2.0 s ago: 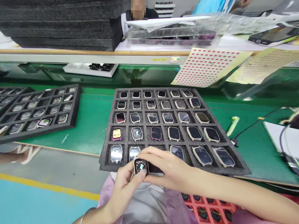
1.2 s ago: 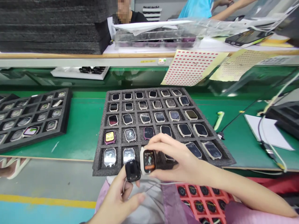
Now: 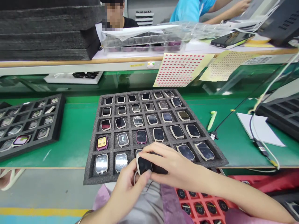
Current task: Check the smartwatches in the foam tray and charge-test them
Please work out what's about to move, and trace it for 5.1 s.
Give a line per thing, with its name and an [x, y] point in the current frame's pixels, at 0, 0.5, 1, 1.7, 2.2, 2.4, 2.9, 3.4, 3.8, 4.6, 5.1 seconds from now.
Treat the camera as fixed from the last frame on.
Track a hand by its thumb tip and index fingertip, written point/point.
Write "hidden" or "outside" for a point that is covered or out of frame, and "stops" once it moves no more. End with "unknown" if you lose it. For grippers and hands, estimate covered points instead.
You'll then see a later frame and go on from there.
silver smartwatch: [144, 165] [144, 171] [145, 175] [147, 177] [147, 177] [147, 176] [171, 159] [173, 154] stops
silver smartwatch: [185, 152] [185, 152] [185, 152] [185, 152] [185, 152] [185, 152] [186, 154] [186, 156] [167, 162] [164, 162] [165, 164]
black charging puck with white cable: hidden hidden hidden hidden hidden hidden [152, 170] [165, 158] hidden hidden hidden
left hand: [150, 171]/[152, 160] [148, 175]/[149, 166] [148, 175]/[152, 170] [150, 175]/[153, 174] [149, 175]/[152, 174] [150, 175]/[152, 170] [163, 184]/[161, 174] [175, 168]/[174, 161] [178, 176]/[175, 159] [174, 164]/[172, 160] [174, 167]/[174, 163]
right hand: [149, 172]/[139, 159] [148, 179]/[137, 164] [150, 179]/[138, 165] [150, 181]/[139, 165] [149, 180]/[140, 165] [149, 180]/[140, 165] [176, 165]/[164, 151] [188, 165]/[180, 150] [172, 172]/[163, 154] [167, 172]/[159, 152] [169, 175]/[160, 153]

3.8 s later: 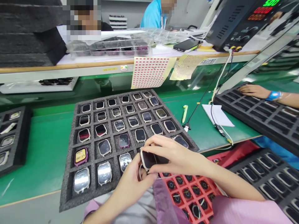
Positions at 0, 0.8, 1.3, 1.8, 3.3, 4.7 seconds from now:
silver smartwatch: [148, 159] [145, 160] [146, 162] [149, 165] [148, 165] [168, 143]
left hand: [158, 170]/[155, 154] [152, 160]/[152, 156] [152, 163]/[153, 159] [156, 169]/[155, 173] [153, 167]/[156, 163] [170, 173]/[168, 163]
right hand: [151, 168]/[143, 152] [147, 169]/[138, 152] [148, 171]/[139, 153] [153, 174]/[142, 156] [150, 174]/[141, 156] [184, 150]/[178, 139]

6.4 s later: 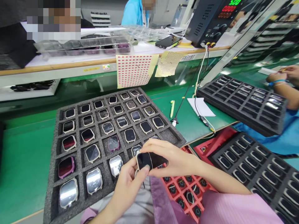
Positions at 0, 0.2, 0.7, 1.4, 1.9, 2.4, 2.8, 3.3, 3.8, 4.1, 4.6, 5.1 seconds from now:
silver smartwatch: [144, 162] [144, 162] [136, 158] [139, 162] [142, 164] [141, 163] [141, 166] [142, 169] [146, 168] [170, 136] [167, 130] [167, 130]
black charging puck with white cable: hidden hidden hidden hidden hidden hidden hidden hidden hidden [143, 166] [155, 164] [174, 115]
left hand: [149, 163]/[152, 157] [149, 165]/[153, 161] [138, 157]/[146, 165] [143, 165]/[145, 164] [146, 167]/[148, 169] unknown
right hand: [148, 172]/[140, 155] [148, 172]/[139, 154] [142, 158]/[133, 147] [146, 164]/[133, 150] [146, 175]/[135, 156] [145, 175]/[133, 154] [150, 170]/[134, 154] [149, 169]/[133, 157] [148, 182]/[136, 158] [170, 146]/[162, 130] [184, 212]/[153, 191] [181, 115]/[179, 117]

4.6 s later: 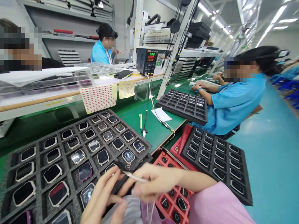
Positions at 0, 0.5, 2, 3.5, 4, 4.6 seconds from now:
silver smartwatch: outside outside outside [25, 205] [25, 206] [28, 204]
silver smartwatch: [62, 219] [62, 219] [39, 176] [50, 179] [53, 179] [54, 180]
black charging puck with white cable: [121, 174] [136, 124] stops
gray foam tray of smartwatches: [88, 159] [94, 155] [85, 144] stops
left hand: [116, 203]/[109, 175] outside outside/[21, 186] [46, 193]/[44, 178] [45, 194]/[44, 179] [48, 193]/[45, 179]
right hand: [132, 198]/[119, 199] [140, 124]/[142, 126] [28, 181]/[39, 178] [49, 178]/[41, 178] [52, 179]/[43, 179] [52, 180]/[44, 179]

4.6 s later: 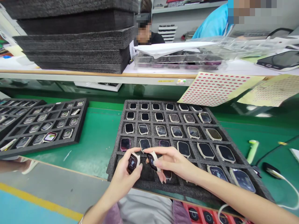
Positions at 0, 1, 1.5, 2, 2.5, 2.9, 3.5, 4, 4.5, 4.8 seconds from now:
silver smartwatch: [133, 162] [132, 161] [132, 158] [133, 160] [123, 154] [127, 157] [139, 160] [137, 161] [137, 162] [137, 164]
silver smartwatch: [152, 161] [153, 162] [154, 156] [154, 158] [142, 171] [147, 169] stops
silver smartwatch: [167, 174] [167, 174] [167, 174] [167, 174] [164, 172] [162, 171] [164, 146] [160, 155] [158, 159] [159, 162]
left hand: [141, 163]/[140, 149] [141, 162]/[139, 147] [130, 156]/[134, 145] [132, 161]/[135, 147] [126, 155]/[124, 143] [136, 159]/[131, 145] [145, 162]/[144, 153] [145, 163]/[142, 150] [145, 163]/[142, 150] [144, 166]/[144, 155]
right hand: [154, 163]/[143, 151] [154, 162]/[143, 152] [154, 158]/[146, 142] [154, 160]/[144, 145] [144, 185]/[136, 160] [164, 170]/[166, 166] [161, 146]/[157, 141] [163, 156]/[153, 146] [162, 161]/[149, 148] [161, 165]/[148, 152]

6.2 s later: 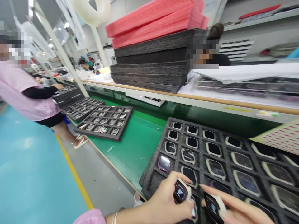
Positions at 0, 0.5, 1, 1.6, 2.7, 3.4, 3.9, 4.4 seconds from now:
silver smartwatch: [182, 192] [178, 192] [178, 196] [175, 192] [166, 193] [158, 193] stops
silver smartwatch: hidden [213, 208] [214, 215] [212, 217] outside stops
silver smartwatch: outside outside outside hidden outside outside [265, 190] [262, 191]
purple smartwatch: [164, 164] [164, 164] [164, 164] [164, 164] [164, 164] [168, 169] [195, 162] [193, 164]
left hand: [191, 209]/[189, 184] [191, 205]/[187, 179] [180, 197]/[185, 181] [178, 194]/[182, 179] [174, 208]/[171, 175] [172, 175]/[168, 167] [201, 161]/[201, 153] [200, 170]/[200, 159]

